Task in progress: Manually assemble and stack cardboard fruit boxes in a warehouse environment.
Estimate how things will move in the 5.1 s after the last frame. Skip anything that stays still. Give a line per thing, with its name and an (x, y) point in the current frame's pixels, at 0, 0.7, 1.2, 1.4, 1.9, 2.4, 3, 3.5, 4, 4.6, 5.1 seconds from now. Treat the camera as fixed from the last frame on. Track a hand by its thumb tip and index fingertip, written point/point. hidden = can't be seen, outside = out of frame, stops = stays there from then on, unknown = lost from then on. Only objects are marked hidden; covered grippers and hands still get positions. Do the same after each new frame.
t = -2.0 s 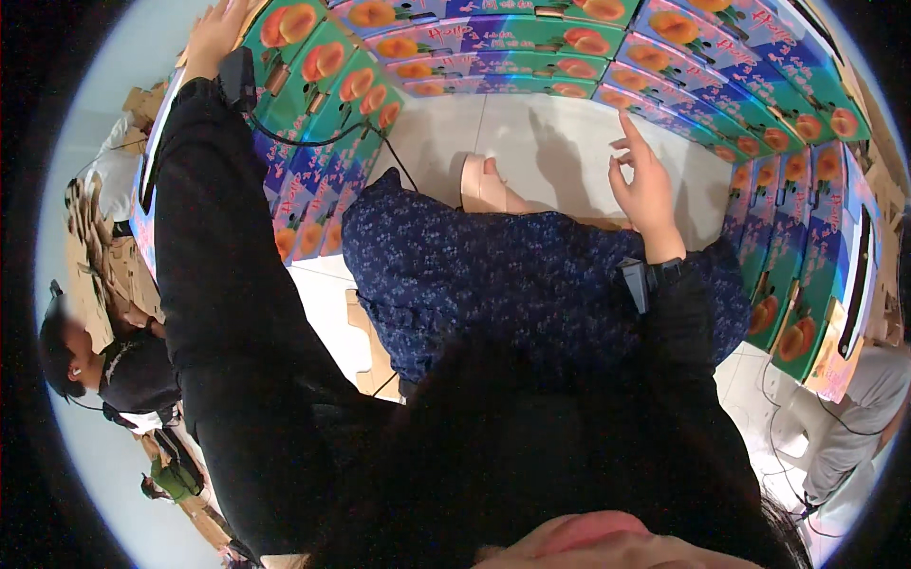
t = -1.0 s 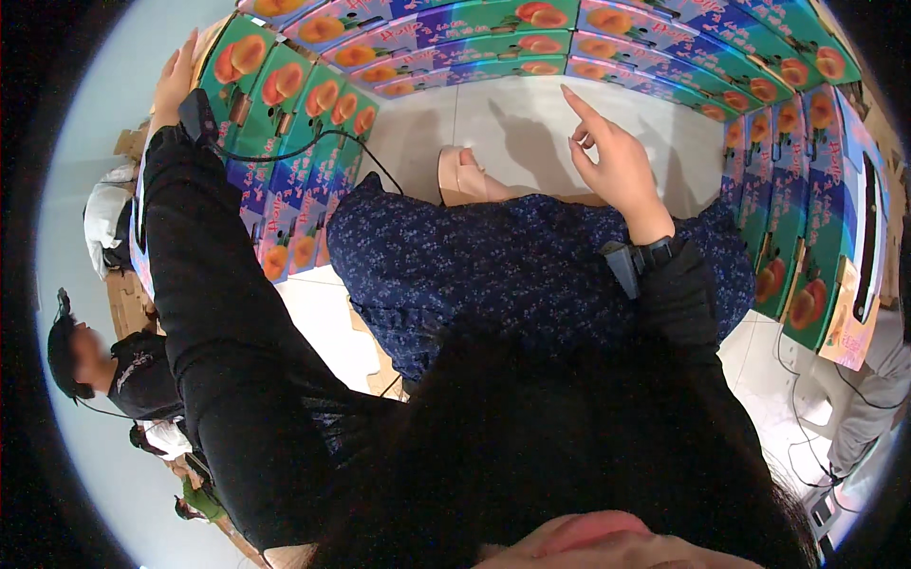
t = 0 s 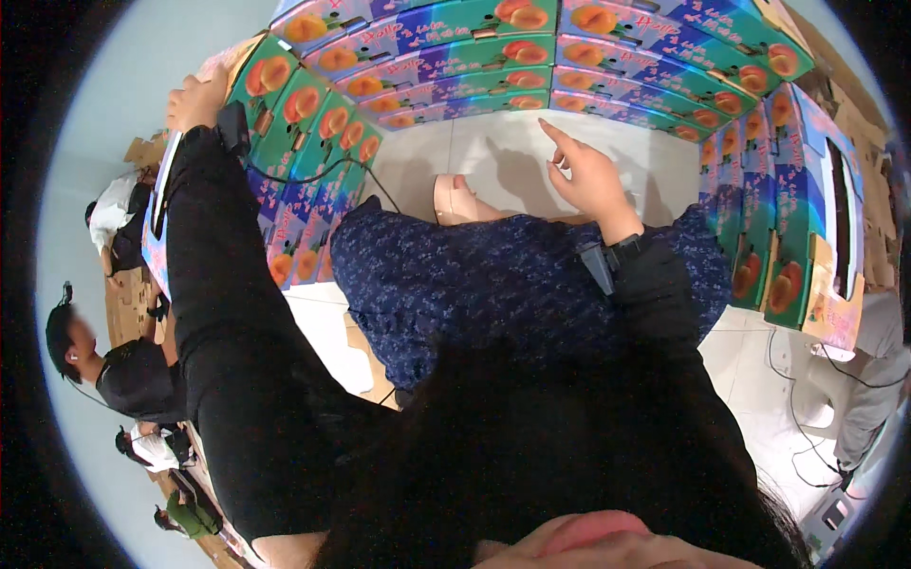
peach-print cardboard fruit box: (705, 17) outside outside outside (803, 72) (849, 216) (853, 214) (854, 212) (828, 75) stops
peach-print cardboard fruit box: (413, 11) (413, 11) (413, 11) (413, 11) (413, 11) (413, 11) (413, 11) (413, 11) (413, 11) outside outside
left hand: (226, 64)/(191, 72) (397, 153)/(401, 164) (407, 155)/(407, 168) (410, 158)/(409, 171) (403, 156)/(406, 170) (398, 161)/(406, 175) (407, 162)/(412, 176) (407, 166)/(410, 178) (425, 158)/(426, 171) (416, 152)/(417, 168) (416, 153)/(420, 166)
right hand: (555, 166)/(544, 123) outside outside outside/(760, 4) unknown

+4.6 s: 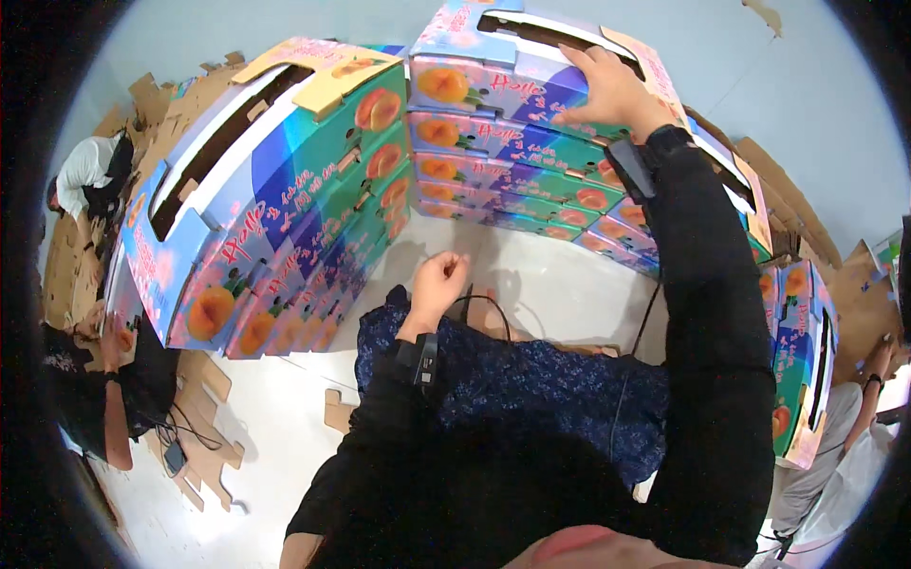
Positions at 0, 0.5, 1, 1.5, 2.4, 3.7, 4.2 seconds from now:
peach-print cardboard fruit box: (538, 68) (724, 109) (720, 162) (728, 174) stops
peach-print cardboard fruit box: (249, 185) (249, 185) (249, 185) (249, 185) (251, 170) (447, 19) (541, 64)
right hand: (563, 118)/(565, 48) (746, 178)/(768, 109) (726, 192)/(743, 141) (571, 150)/(557, 59) (282, 233)/(239, 141) (464, 94)/outside (557, 116)/(566, 51)

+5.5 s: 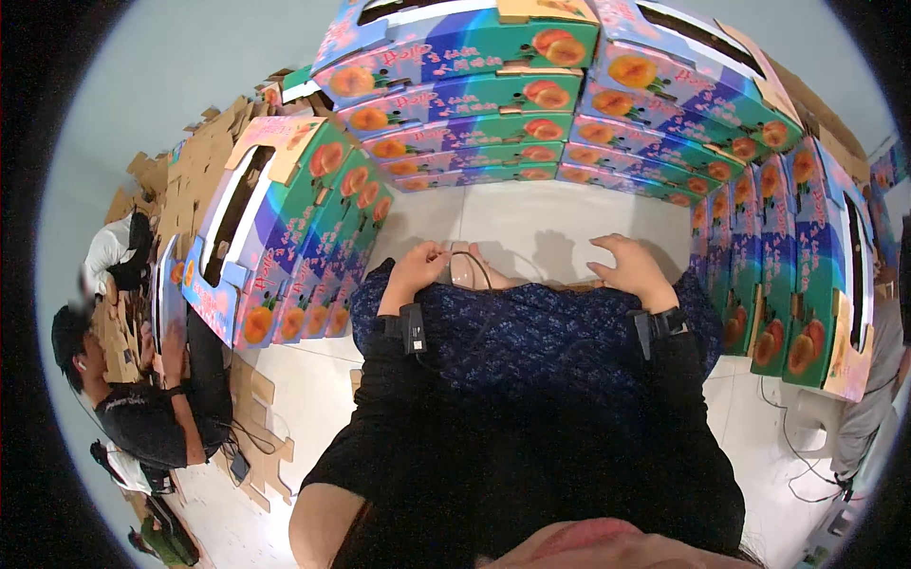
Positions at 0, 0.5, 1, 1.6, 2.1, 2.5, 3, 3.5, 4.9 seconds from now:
left hand: (445, 252)/(439, 253) (457, 202)/(442, 171) (494, 5)/outside (502, 18)/(509, 1) (508, 14)/(497, 1) (501, 18)/outside (392, 146)/(390, 97) (281, 162)/(256, 165) (274, 175)/(247, 191)
right hand: (594, 266)/(596, 241) (580, 289)/(586, 265) (577, 275)/(582, 253) (574, 279)/(581, 260) (575, 288)/(584, 271) (570, 285)/(575, 263) (577, 279)/(583, 258) (582, 290)/(591, 270) (710, 72)/(739, 59)

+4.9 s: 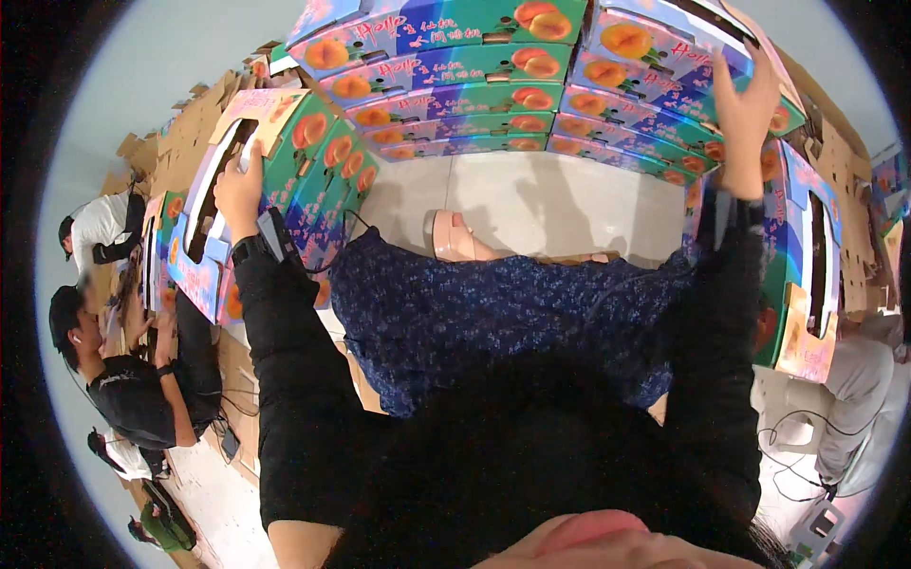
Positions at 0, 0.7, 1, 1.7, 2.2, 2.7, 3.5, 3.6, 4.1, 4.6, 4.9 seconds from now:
left hand: (259, 142)/(233, 159) (260, 142)/(240, 157) (259, 139)/(238, 156) (259, 142)/(240, 157) (272, 141)/(246, 154) (260, 137)/(241, 154) (259, 132)/(238, 148) (255, 137)/(234, 146) (327, 290)/(328, 285) (329, 258)/(341, 247) (328, 253)/(338, 242)
right hand: (717, 51)/(748, 41) (678, 40)/(694, 16) (670, 33)/(697, 14) (668, 32)/(696, 14) (673, 33)/(700, 14) (676, 32)/(701, 14) (675, 30)/(701, 12) (671, 32)/(702, 10) (563, 231)/(562, 209) (530, 270)/(550, 259) (527, 271)/(551, 261)

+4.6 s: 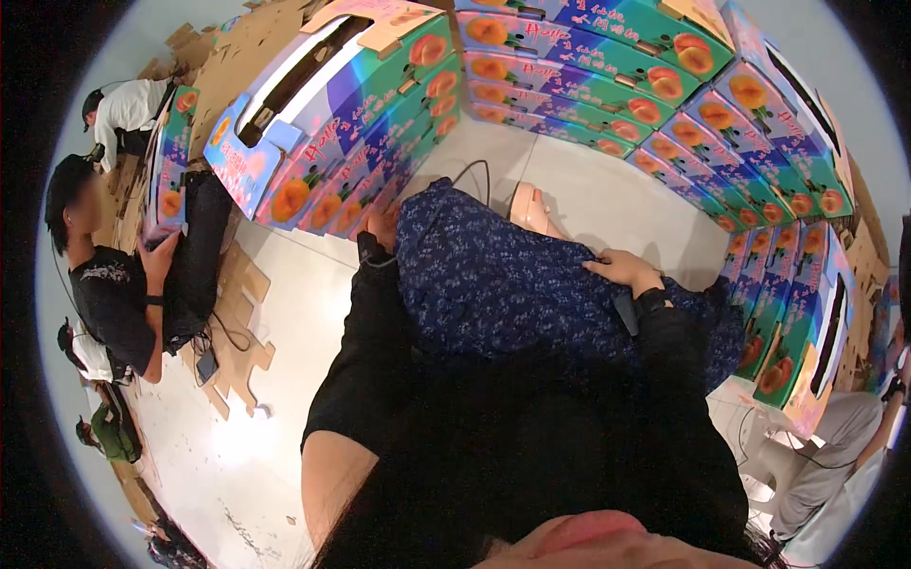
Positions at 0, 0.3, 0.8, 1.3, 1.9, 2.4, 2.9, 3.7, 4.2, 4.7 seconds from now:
peach-print cardboard fruit box: (169, 164) (169, 164) (169, 164) (169, 164) (281, 303) (226, 325) (100, 183) (288, 63) (291, 74) (299, 70)
left hand: (374, 199)/(390, 192) (373, 194)/(386, 186) (375, 197)/(388, 191) (360, 248)/(335, 246) (320, 294)/(275, 284) (261, 285)/(225, 329) (193, 151)/(80, 209) (369, 38)/(319, 11) (368, 37)/(313, 11) (378, 37)/(315, 8)
right hand: (585, 264)/(600, 260) (582, 265)/(600, 262) (580, 263)/(597, 262) (578, 262)/(592, 258) (577, 266)/(588, 258) (575, 264)/(586, 257) (575, 263)/(587, 256) (570, 267)/(578, 255) (594, 250)/(598, 223) (812, 107)/(836, 96)

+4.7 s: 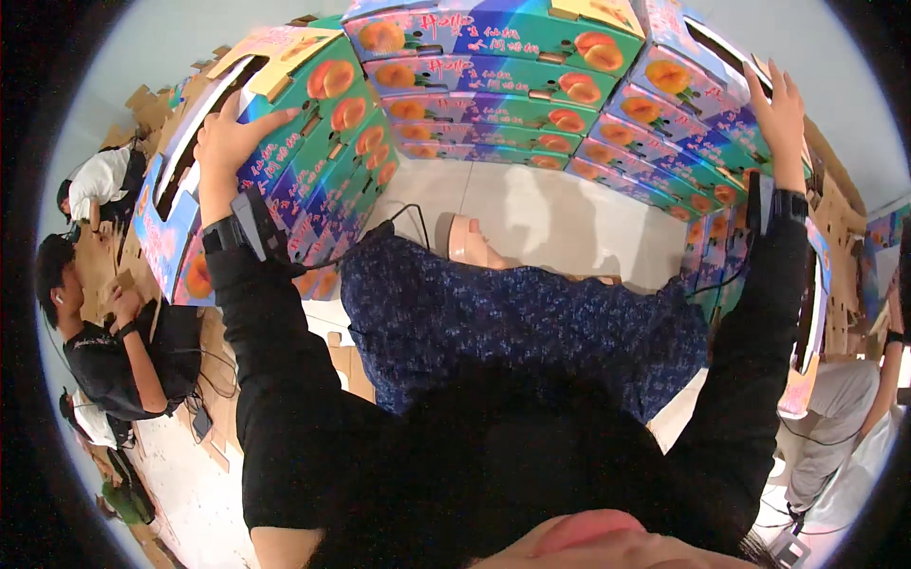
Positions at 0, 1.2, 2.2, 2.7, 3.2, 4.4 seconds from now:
peach-print cardboard fruit box: (726, 83) (798, 127) (824, 286) (812, 290) stops
peach-print cardboard fruit box: (491, 28) (491, 28) (491, 28) (491, 28) (479, 20) (713, 49)
peach-print cardboard fruit box: (235, 149) (235, 155) (236, 158) (224, 169) (223, 156) (244, 144)
right hand: (745, 75)/(771, 56) (797, 187)/(824, 128) (802, 272)/(830, 264) (609, 36)/outside (485, 1)/outside (743, 99)/(755, 41)

